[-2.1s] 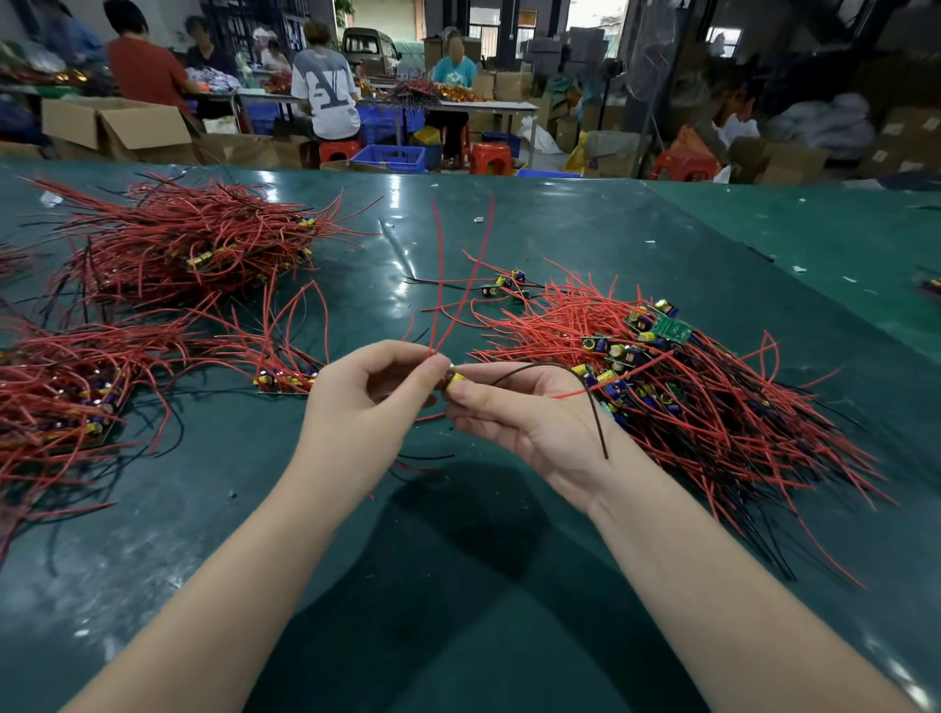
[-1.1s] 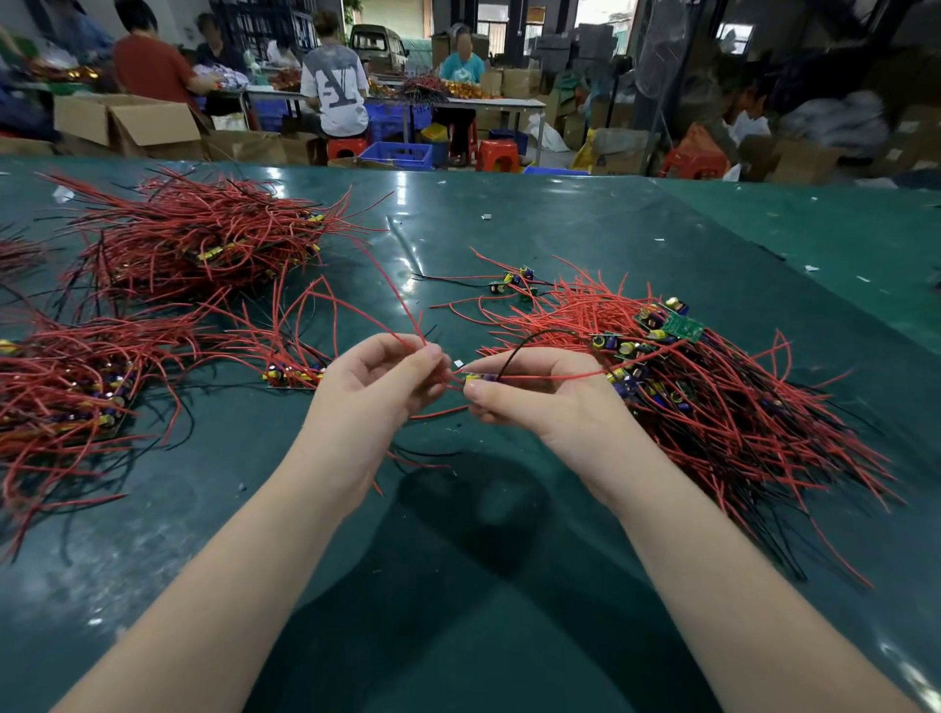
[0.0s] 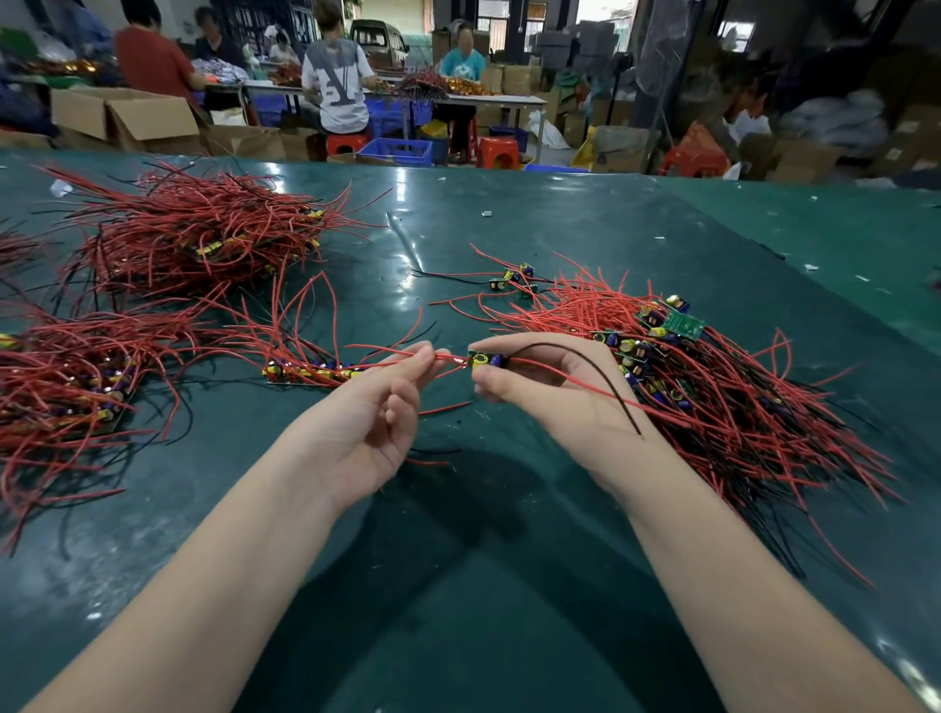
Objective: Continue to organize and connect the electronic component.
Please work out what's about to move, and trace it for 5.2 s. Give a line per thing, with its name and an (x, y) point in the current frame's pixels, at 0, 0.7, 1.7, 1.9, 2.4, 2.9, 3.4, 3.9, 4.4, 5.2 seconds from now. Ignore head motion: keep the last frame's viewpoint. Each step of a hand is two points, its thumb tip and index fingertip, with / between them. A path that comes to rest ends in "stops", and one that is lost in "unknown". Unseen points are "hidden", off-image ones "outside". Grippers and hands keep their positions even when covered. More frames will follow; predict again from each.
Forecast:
left hand: (429, 350)/(429, 349) (436, 351)/(444, 351) (403, 324)/(423, 324) (392, 321)/(422, 322) (364, 312)/(404, 339) (362, 330)/(387, 322) (338, 326)/(386, 329) (353, 330)/(394, 335) (407, 333)/(435, 346) (429, 353)/(442, 349)
right hand: (475, 378)/(471, 351) (473, 372)/(472, 344) (499, 355)/(489, 353) (504, 351)/(492, 350) (490, 365)/(481, 365) (487, 368)/(481, 360) (490, 356)/(487, 352) (492, 359)/(485, 349) (491, 365)/(485, 352) (481, 373)/(469, 356)

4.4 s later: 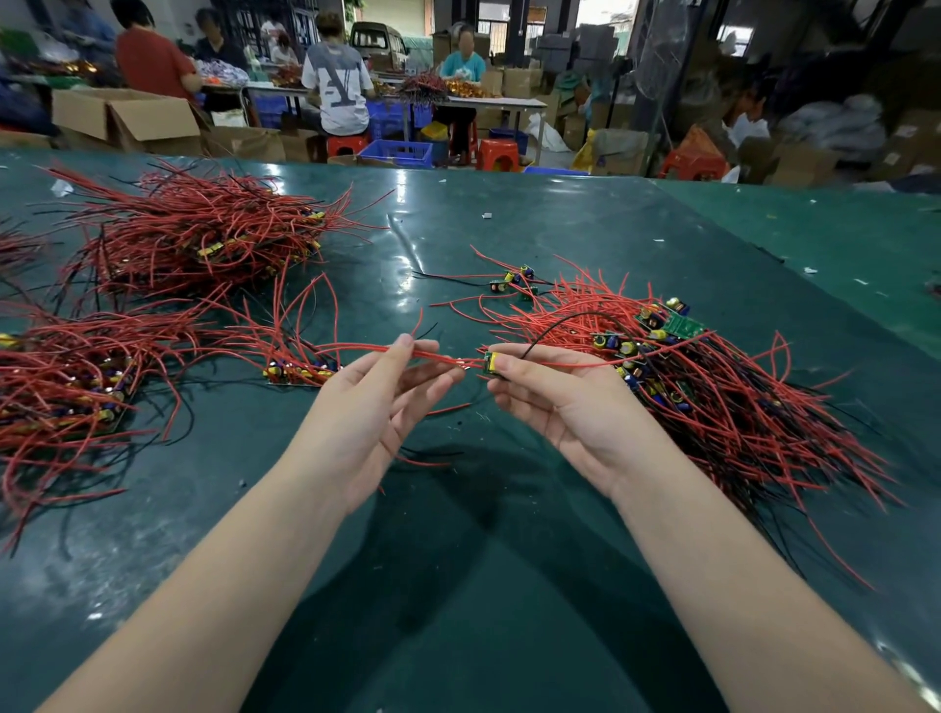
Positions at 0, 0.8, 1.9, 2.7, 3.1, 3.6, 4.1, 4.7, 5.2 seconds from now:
small circuit board with red and black wires: (494, 363) (477, 366) (480, 365) (464, 353) (464, 348) (446, 338) (436, 339) (420, 331) (408, 331)
left hand: (409, 334)/(437, 347) (430, 354)/(444, 350) (482, 380)/(477, 355) (450, 357)/(459, 346) (464, 359)/(454, 340) (446, 346)/(436, 333) (431, 346)/(429, 334) (414, 334)/(415, 328) (404, 331)/(404, 329)
right hand: (493, 366)/(487, 353) (483, 374)/(471, 357) (489, 360)/(484, 359) (493, 353)/(484, 350) (505, 349)/(504, 342) (545, 320)/(532, 315) (550, 319)/(547, 326) (535, 345)/(542, 339) (529, 374)/(518, 365)

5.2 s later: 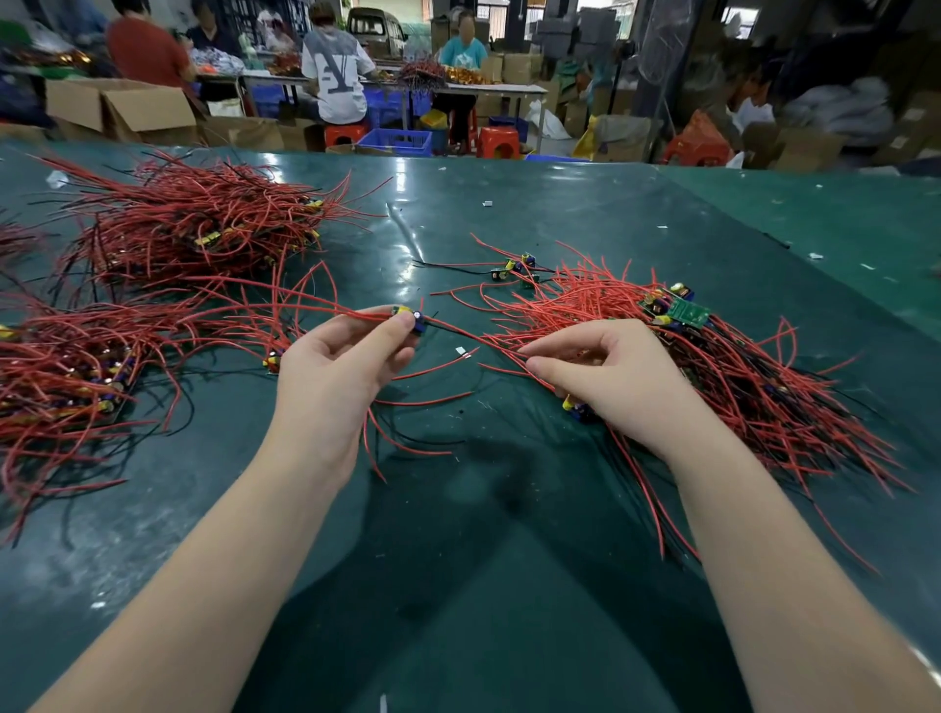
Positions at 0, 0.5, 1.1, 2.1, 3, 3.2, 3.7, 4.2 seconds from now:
small circuit board with red and black wires: (409, 319) (405, 318) (414, 319) (398, 337) (415, 309) (552, 272) (641, 277) (641, 277)
left hand: (405, 318)/(404, 316) (411, 319)/(407, 315) (417, 316)/(418, 310) (395, 328)/(402, 332) (393, 316)/(403, 315) (425, 347)/(447, 340) (416, 343)/(439, 337) (376, 367)/(399, 359)
right hand: (531, 361)/(520, 352) (533, 327)/(519, 336) (493, 371)/(468, 401) (485, 400)/(456, 435) (587, 266)/(577, 315) (731, 194)/(710, 236) (846, 210)/(786, 225) (642, 253)/(618, 268)

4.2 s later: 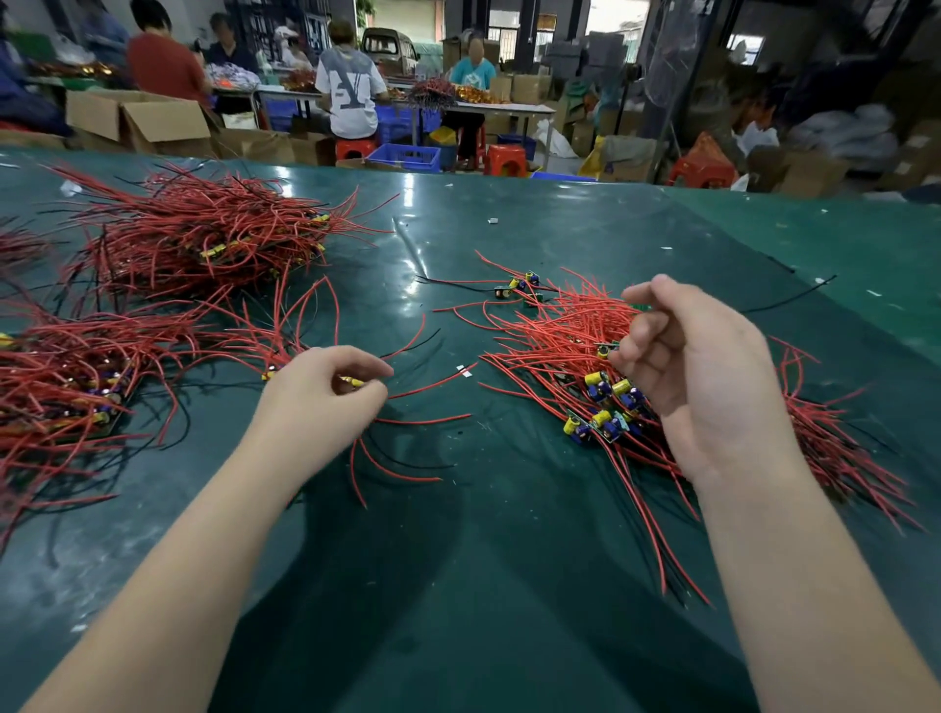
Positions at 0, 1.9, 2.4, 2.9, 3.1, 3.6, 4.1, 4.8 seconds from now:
left hand: (375, 386)/(398, 379) (471, 392)/(483, 376) unknown
right hand: (646, 280)/(621, 296) (498, 378)/(482, 375) (492, 388)/(484, 389) (495, 392)/(484, 388) (502, 384)/(489, 380) (499, 382)/(487, 375) (505, 374)/(489, 372) (501, 370)/(475, 371)

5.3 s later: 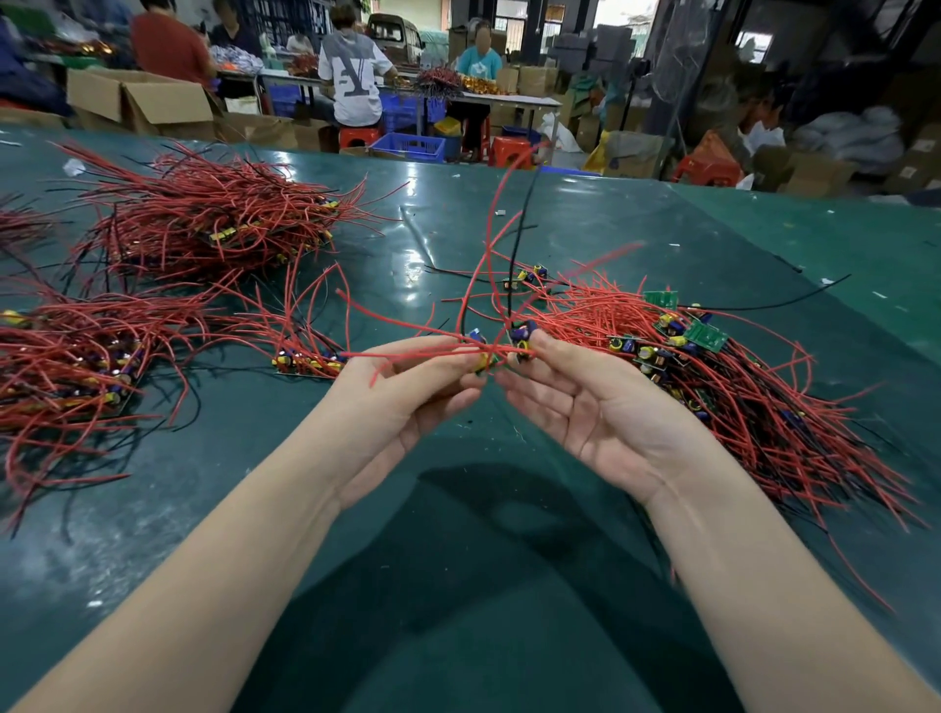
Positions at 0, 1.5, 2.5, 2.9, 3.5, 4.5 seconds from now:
small circuit board with red and black wires: (522, 340) (555, 321) (499, 366) (490, 376) stops
small circuit board with red and black wires: (479, 351) (403, 342) hidden hidden hidden hidden
left hand: (476, 362)/(487, 354) (371, 348)/(416, 357) (477, 355)/(491, 345) (476, 350)/(491, 349) (452, 359)/(480, 340) (437, 331)/(452, 320)
right hand: (535, 341)/(517, 345) (552, 322)/(553, 326) (494, 383)/(494, 375) (494, 397)/(482, 387) (495, 387)/(487, 378) (500, 390)/(488, 388)

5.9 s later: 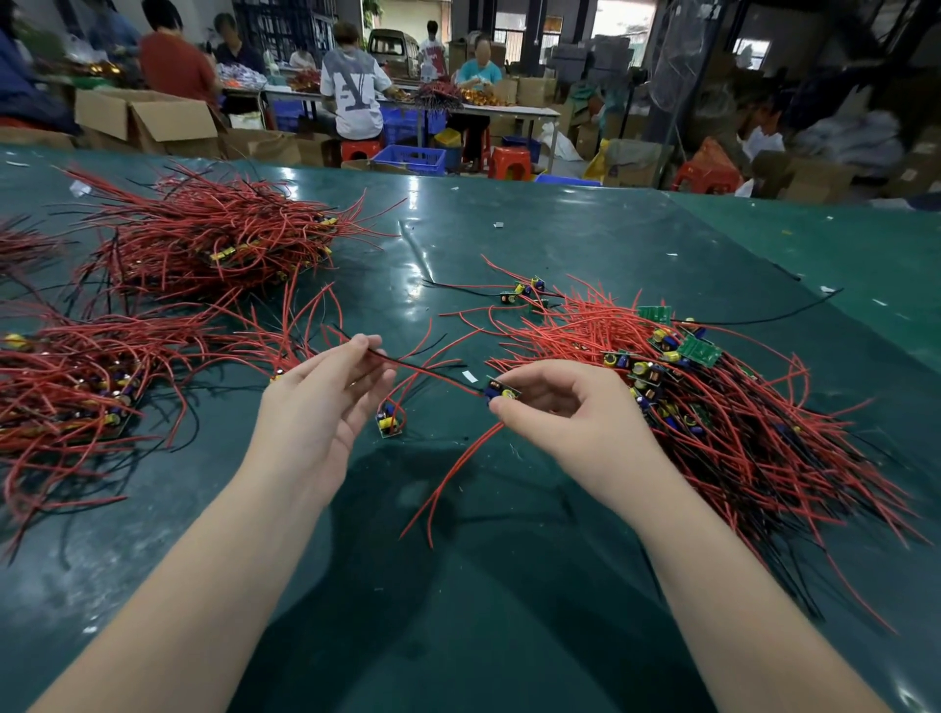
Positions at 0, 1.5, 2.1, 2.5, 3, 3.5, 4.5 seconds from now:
left hand: (365, 340)/(379, 342) (363, 329)/(383, 326) (349, 336)/(365, 335) (338, 331)/(351, 336) (342, 309)/(352, 308) (337, 321)/(355, 324) (464, 371)/(496, 417)
right hand: (487, 406)/(491, 391) (493, 402)/(492, 391) (496, 401)/(494, 382) (495, 400)/(490, 374) (496, 402)/(492, 387) (514, 395)/(497, 379) (488, 405)/(491, 388)

